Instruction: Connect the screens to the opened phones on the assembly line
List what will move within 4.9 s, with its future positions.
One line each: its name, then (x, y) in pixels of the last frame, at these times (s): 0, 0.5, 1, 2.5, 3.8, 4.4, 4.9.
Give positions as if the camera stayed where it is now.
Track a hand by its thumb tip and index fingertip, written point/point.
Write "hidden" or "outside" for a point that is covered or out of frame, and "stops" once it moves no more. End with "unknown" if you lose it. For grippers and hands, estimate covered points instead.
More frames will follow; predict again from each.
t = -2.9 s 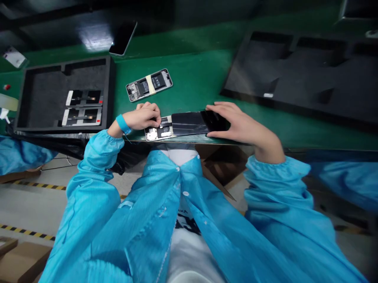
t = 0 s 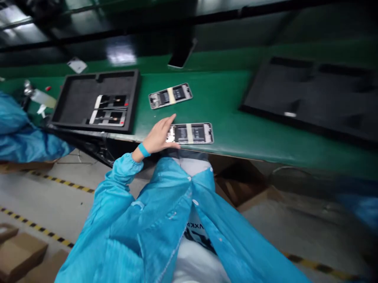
opened phone with taped battery: (189, 134) (184, 134) (184, 134) (183, 135) (182, 133) (179, 136) (192, 134)
black phone screen with flex cable: hidden (204, 150) (200, 154) (222, 134) (221, 135) (221, 136) (223, 133)
left hand: (181, 148)/(175, 117) (188, 134)/(210, 138) (201, 150)/(200, 152) (168, 141)/(171, 129) (170, 141)/(172, 123) (177, 148)/(177, 119) (180, 144)/(188, 119)

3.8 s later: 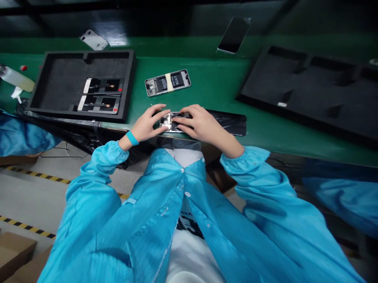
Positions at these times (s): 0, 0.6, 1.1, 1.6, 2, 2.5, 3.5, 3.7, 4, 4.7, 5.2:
opened phone with taped battery: (180, 122) (177, 125) (191, 123) (191, 124) (187, 124) (182, 124) stops
left hand: (168, 130)/(170, 111) (175, 138)/(176, 106) (178, 134)/(188, 107) (177, 133)/(187, 108) (177, 135)/(185, 106) (166, 135)/(171, 121) (166, 134)/(172, 117) (167, 135)/(172, 118) (167, 135)/(173, 119) stops
right hand: (178, 126)/(171, 121) (177, 126)/(171, 117) (219, 136)/(224, 108) (222, 137)/(226, 107) (219, 136)/(226, 105) (217, 136)/(219, 109) (173, 120)/(172, 120) stops

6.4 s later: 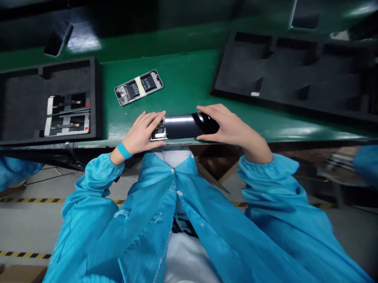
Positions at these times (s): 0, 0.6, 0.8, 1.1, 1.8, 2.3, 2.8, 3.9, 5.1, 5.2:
left hand: (166, 145)/(166, 113) (160, 140)/(170, 112) (158, 140)/(170, 115) (158, 140)/(168, 114) (171, 142)/(174, 111) (168, 139)/(173, 112) (168, 141)/(168, 108) (157, 139)/(160, 107) (152, 125)/(150, 128) (154, 125)/(153, 124)
right hand: (196, 139)/(193, 107) (198, 137)/(199, 100) (197, 137)/(199, 100) (196, 137)/(199, 99) (190, 140)/(191, 101) (223, 121)/(221, 95) (219, 134)/(216, 99) (195, 133)/(200, 100) (198, 132)/(203, 101) (198, 130)/(199, 106)

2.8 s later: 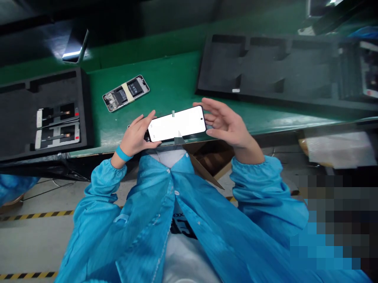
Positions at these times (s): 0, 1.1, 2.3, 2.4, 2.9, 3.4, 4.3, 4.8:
black phone screen with flex cable: (177, 124) (181, 122) (185, 121) (183, 120) (70, 74) (59, 93) stops
left hand: (160, 142)/(155, 111) (149, 142)/(148, 111) (143, 128)/(141, 132) (144, 129)/(144, 127) (56, 80)/(39, 65) (64, 82)/(25, 40) (134, 129)/(130, 115) (166, 121)/(181, 119)
right hand: (204, 132)/(198, 99) (184, 133)/(185, 101) (187, 132)/(188, 102) (186, 130)/(186, 106) (183, 113)/(174, 108) (355, 78)/outside unknown

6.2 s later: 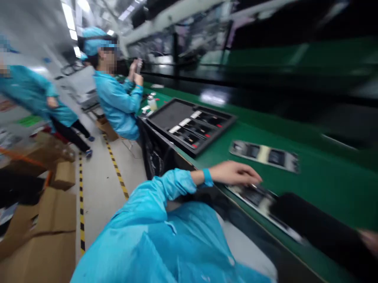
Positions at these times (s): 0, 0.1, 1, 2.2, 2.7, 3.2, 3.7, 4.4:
opened phone with taped battery: (260, 204) (260, 204) (258, 201) (268, 208) (268, 207) (246, 200) (243, 196) (239, 191)
black phone screen with flex cable: hidden (316, 229) (344, 250) (329, 243) (329, 246) (299, 226) (302, 223) (305, 218)
left hand: (259, 184)/(257, 184) (261, 185)/(261, 185) (237, 195)/(245, 180) (245, 208)/(275, 194) (244, 207)/(277, 188) (260, 218)/(293, 195) (254, 212)/(285, 187) (253, 210)/(275, 178)

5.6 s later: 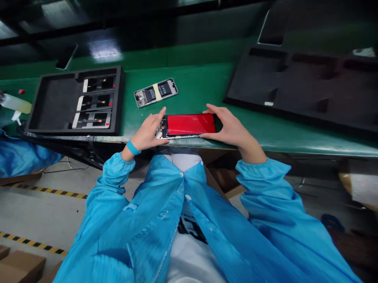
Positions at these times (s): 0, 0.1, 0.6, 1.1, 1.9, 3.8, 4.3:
opened phone with taped battery: (167, 131) (168, 134) (170, 139) (172, 141) (172, 142) (170, 134) (170, 134)
black phone screen with flex cable: (194, 124) (192, 124) (194, 125) (194, 127) (194, 127) (96, 82) (101, 78)
left hand: (169, 141)/(167, 108) (171, 141)/(168, 109) (162, 131)/(170, 118) (160, 130)/(169, 119) (159, 132)/(173, 118) (110, 82)/(100, 77) unknown
right hand: (199, 136)/(203, 104) (199, 136)/(203, 104) (200, 136)/(204, 105) (199, 137)/(203, 107) (200, 139)/(200, 110) (367, 93)/(373, 96) outside

